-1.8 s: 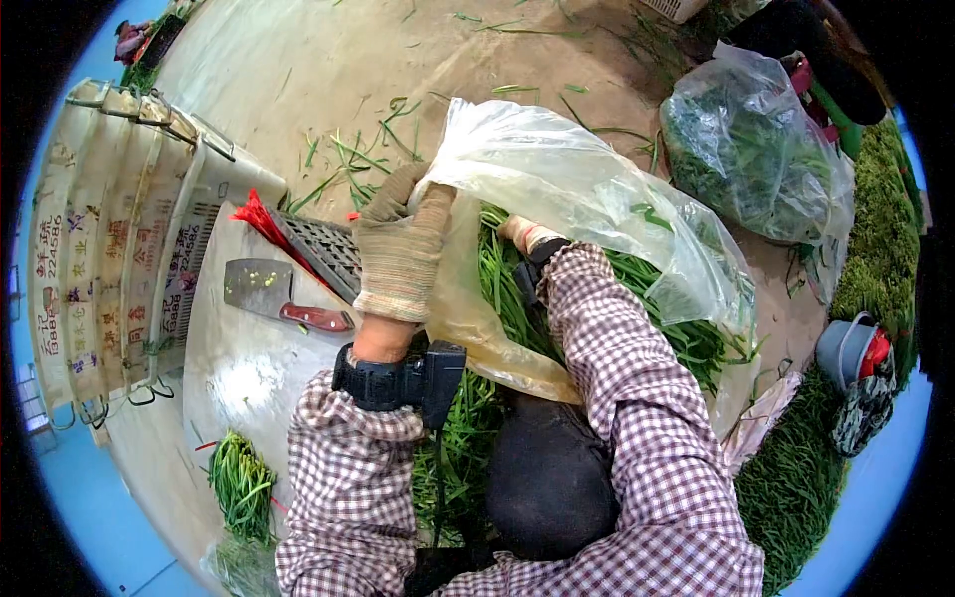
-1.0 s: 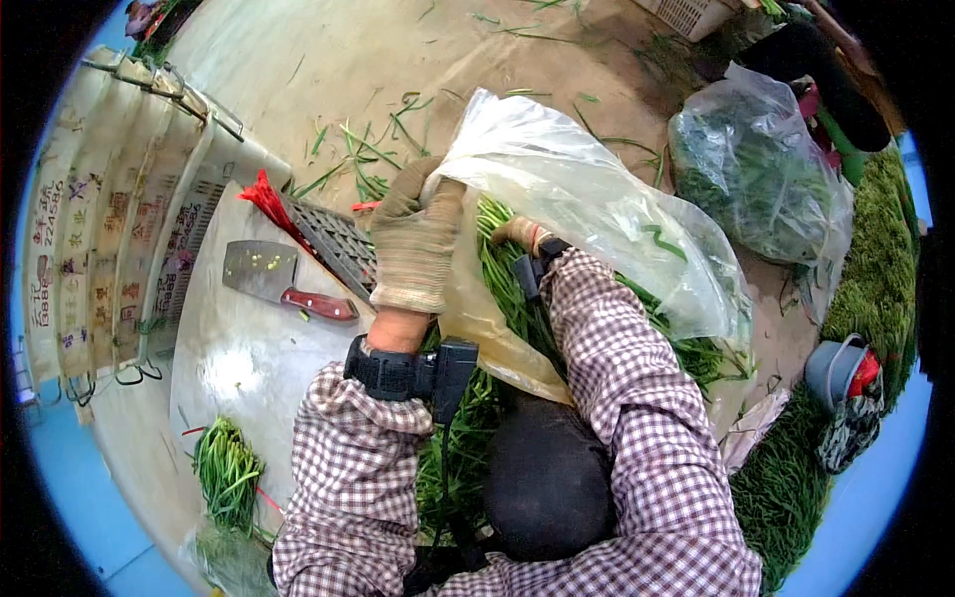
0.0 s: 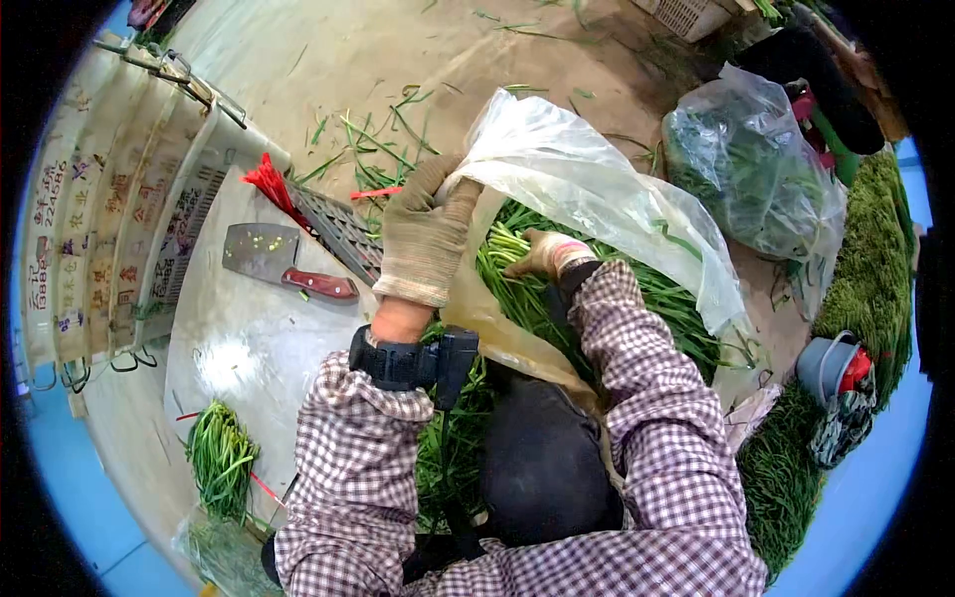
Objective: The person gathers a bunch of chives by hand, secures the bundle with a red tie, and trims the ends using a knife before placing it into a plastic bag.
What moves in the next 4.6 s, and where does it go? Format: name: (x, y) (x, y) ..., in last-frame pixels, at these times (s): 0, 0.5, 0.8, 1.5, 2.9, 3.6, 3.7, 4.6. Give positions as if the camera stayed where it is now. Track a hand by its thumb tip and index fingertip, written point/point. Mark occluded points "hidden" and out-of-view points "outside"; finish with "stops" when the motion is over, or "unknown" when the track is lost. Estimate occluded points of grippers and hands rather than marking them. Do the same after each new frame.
large translucent plastic bag: (589, 224) (589, 241) (595, 239) (576, 250) stops
bunch of green chives: (589, 291) (593, 299) (601, 299) (621, 314) (751, 392) hidden hidden (253, 375)
left hand: (476, 180)/(464, 167) (474, 199)/(467, 182) (478, 199)/(471, 184) (558, 326)/(551, 285) (529, 312)/(549, 276) (249, 493)/(261, 469) (213, 495)/(224, 466) (213, 394)/(233, 383)
right hand: (510, 276)/(527, 233) (503, 295)/(502, 253) (493, 307)/(485, 252) (620, 284)/(623, 235) (802, 337)/(841, 299) unknown

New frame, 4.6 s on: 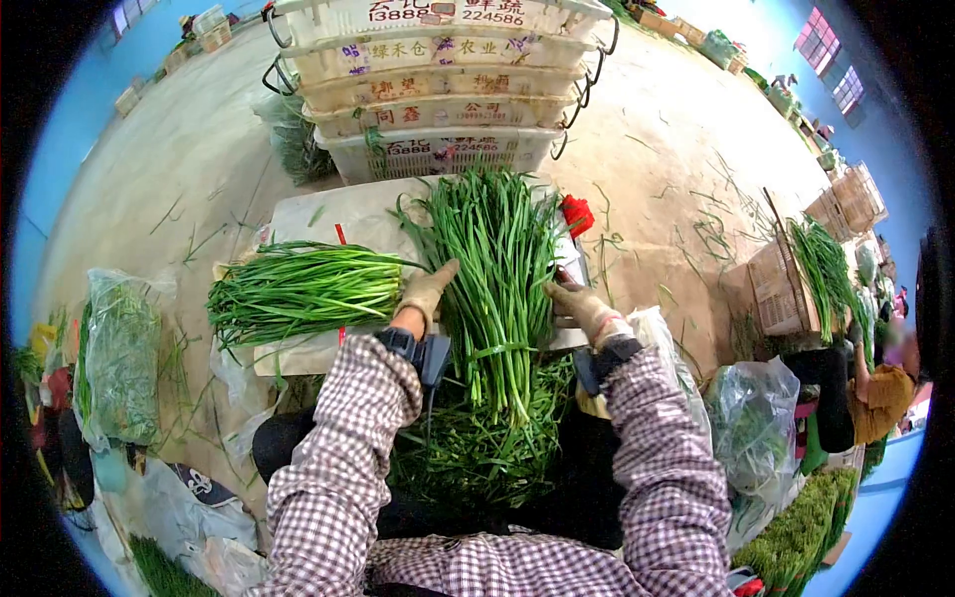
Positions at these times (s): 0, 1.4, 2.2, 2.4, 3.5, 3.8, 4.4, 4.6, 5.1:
bunch of green chives: (489, 284) (532, 171) (309, 258) (267, 310) (236, 358) (237, 412) (263, 415) (254, 414) (250, 413)
left hand: (455, 259)/(438, 268) (546, 231)/(535, 175) (115, 138)/(145, 140) (78, 202)/(111, 193) (123, 369)/(133, 354) (162, 423)/(170, 410) (183, 443)/(189, 429) (174, 439)/(181, 425) (168, 442)/(174, 427)
right hand: (543, 290)/(549, 280) (498, 248)/(497, 205) (535, 395)/(541, 378) (576, 410)/(606, 349) (363, 471)/(354, 452) (418, 458)/(412, 414) (403, 492)/(390, 477) (503, 462)/(494, 437) (431, 455)/(426, 442)

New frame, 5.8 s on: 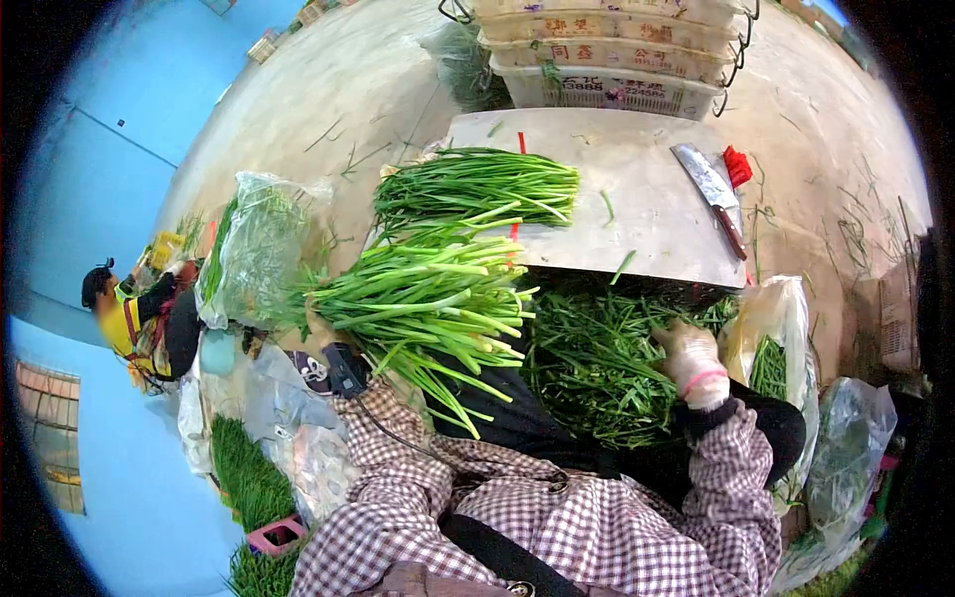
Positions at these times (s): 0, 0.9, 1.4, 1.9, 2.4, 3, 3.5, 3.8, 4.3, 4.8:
bunch of green chives: (410, 298) (401, 301) (383, 322) (379, 327) (377, 322) (374, 274) (387, 252) (400, 241) (388, 236) (419, 208)
left hand: (310, 297)/(321, 282) (283, 288)/(291, 270) (285, 293)/(297, 266) (272, 301)/(281, 258) (253, 313)/(258, 248) (248, 234)/(262, 222) (255, 202)/(272, 140) (260, 199)/(281, 111) (251, 171)/(266, 139) (292, 91)/(315, 104)
right hand: (643, 361)/(653, 331) (496, 316)/(502, 303) (701, 364)/(700, 351) (529, 320)/(518, 299) (544, 298)/(533, 245) (622, 340)/(622, 316) (636, 369)/(638, 359) (578, 309)/(574, 294) (650, 366)/(650, 352) (585, 335)/(570, 322)

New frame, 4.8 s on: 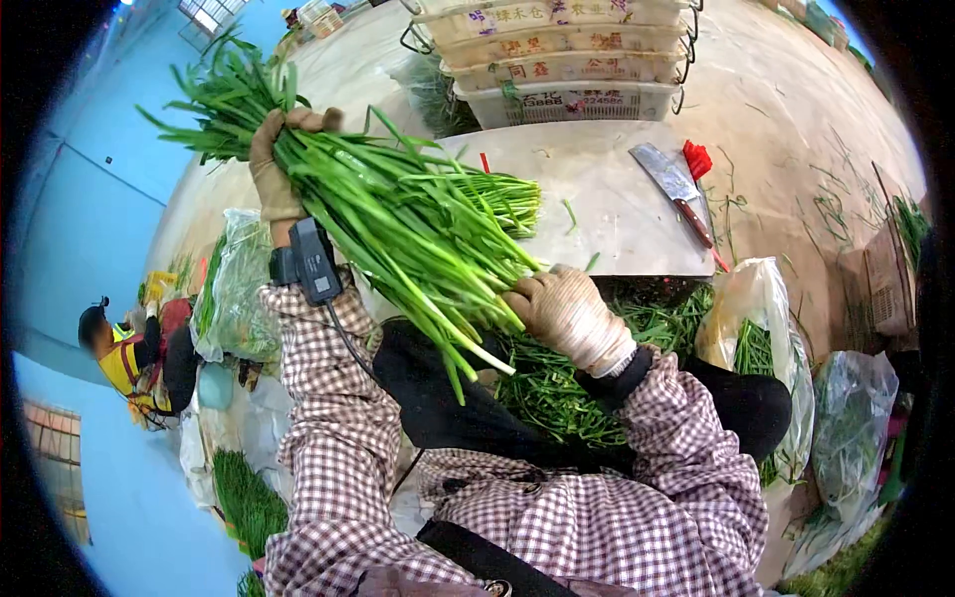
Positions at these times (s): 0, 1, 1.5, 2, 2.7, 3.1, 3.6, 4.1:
bunch of green chives: (366, 201) (394, 123) (411, 97) (442, 109) (379, 119) (437, 165) (599, 219) (614, 201)
left hand: (268, 114)/(285, 124) (269, 67)/(284, 67) (292, 39)/(303, 54) (341, 43)/(356, 62) (257, 79)/(279, 78) (333, 66)/(354, 77) (592, 135)/(578, 137) (561, 231)/(558, 236)
right hand: (529, 313)/(514, 302) (542, 257)/(542, 235) (496, 294)/(513, 249) (494, 298)/(496, 281) (587, 231)/(598, 202) (623, 311)/(612, 298) (666, 206)/(658, 217) (662, 215)/(666, 227)

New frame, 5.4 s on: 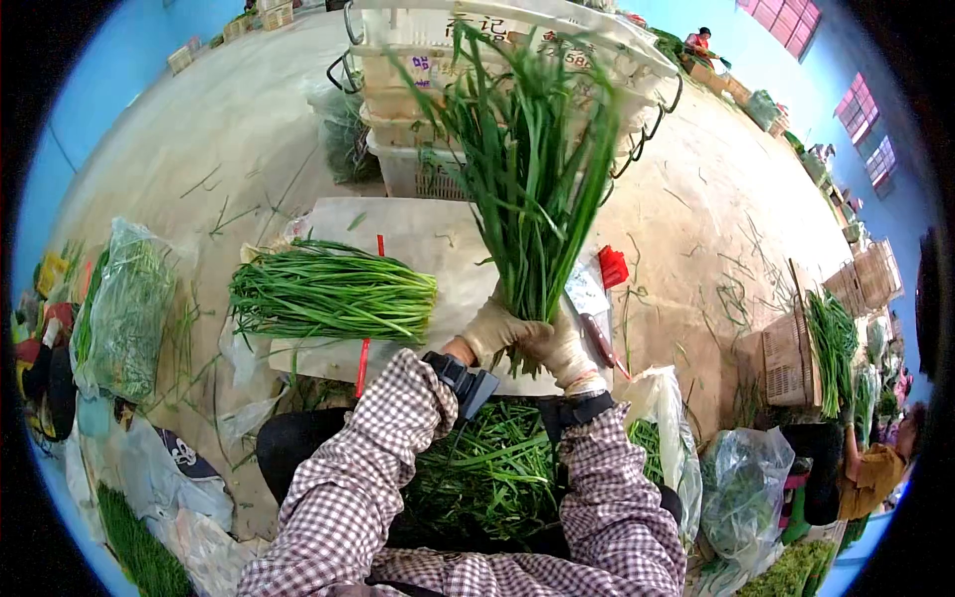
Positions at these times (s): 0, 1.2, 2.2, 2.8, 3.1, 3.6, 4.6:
bunch of green chives: (527, 201) (494, 303) (500, 312) (494, 305) (496, 311) (490, 302) (496, 310)
left hand: (550, 326)/(539, 286) (499, 379)/(514, 373) (488, 379)/(522, 373) (489, 377)/(505, 375) (494, 376)/(519, 379) (492, 379)/(511, 374) (499, 368)/(504, 366)
right hand: (510, 335)/(528, 283) (531, 349)/(548, 329) (548, 385)/(539, 392) (525, 320)/(532, 324) (576, 354)/(571, 355) (558, 319)/(554, 322) (538, 372)/(522, 378)

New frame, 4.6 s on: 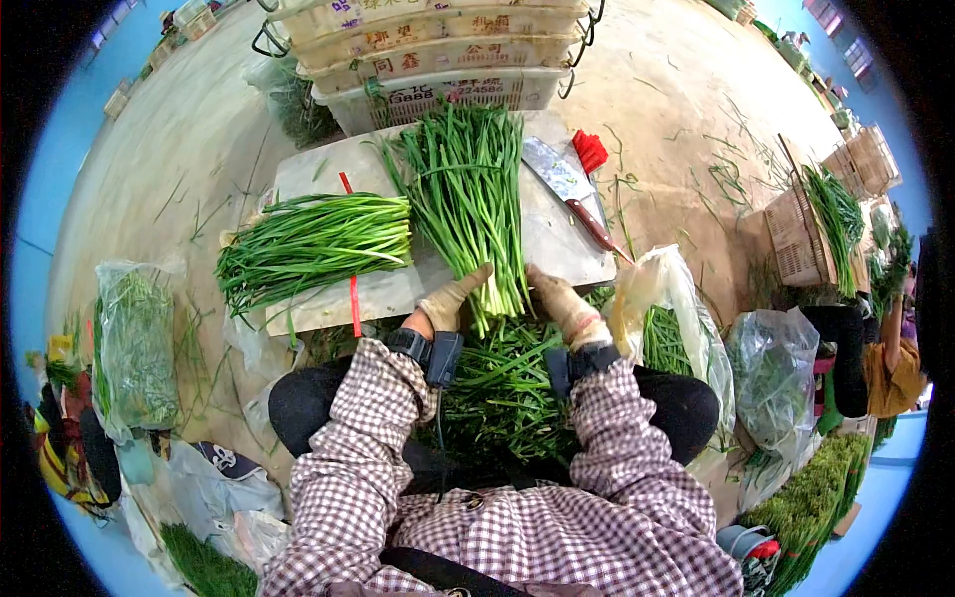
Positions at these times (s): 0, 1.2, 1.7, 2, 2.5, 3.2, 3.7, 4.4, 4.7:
bunch of green chives: (470, 212) (504, 92) (480, 82) (182, 147) (276, 243) (309, 235) (316, 230) (304, 239) (286, 248)
left hand: (486, 269)/(493, 268) (529, 227)/(505, 178) (506, 198)/(498, 164) (265, 150)/(317, 122) (320, 250)/(315, 249) (361, 247)/(352, 203) (362, 272)/(352, 202) (358, 262)/(351, 204) (354, 276)/(345, 208)
right hand: (529, 266)/(517, 278) (499, 233)/(521, 175) (493, 196)/(494, 169) (313, 186)/(300, 104) (344, 246)/(336, 214) (431, 239)/(417, 221) (417, 249)/(433, 209) (484, 255)/(481, 246) (345, 221)/(348, 190)

